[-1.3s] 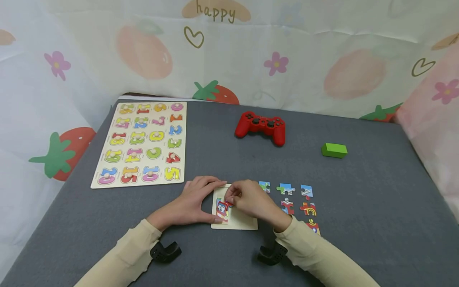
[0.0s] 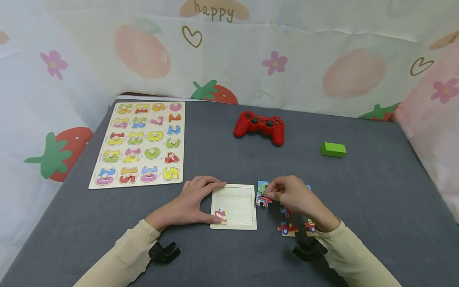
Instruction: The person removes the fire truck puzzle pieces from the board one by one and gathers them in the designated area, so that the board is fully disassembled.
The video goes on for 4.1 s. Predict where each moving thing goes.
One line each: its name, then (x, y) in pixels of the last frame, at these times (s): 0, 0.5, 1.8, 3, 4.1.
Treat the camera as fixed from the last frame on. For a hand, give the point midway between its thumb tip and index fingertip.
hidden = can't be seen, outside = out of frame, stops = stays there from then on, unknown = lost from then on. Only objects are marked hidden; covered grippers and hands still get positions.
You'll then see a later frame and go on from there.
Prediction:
corner puzzle piece with red-and-white truck bumper: (221, 216) (221, 216) (221, 215) (220, 217) (267, 216)
right hand: (261, 192) (265, 197) (225, 209) (223, 208) (265, 208)

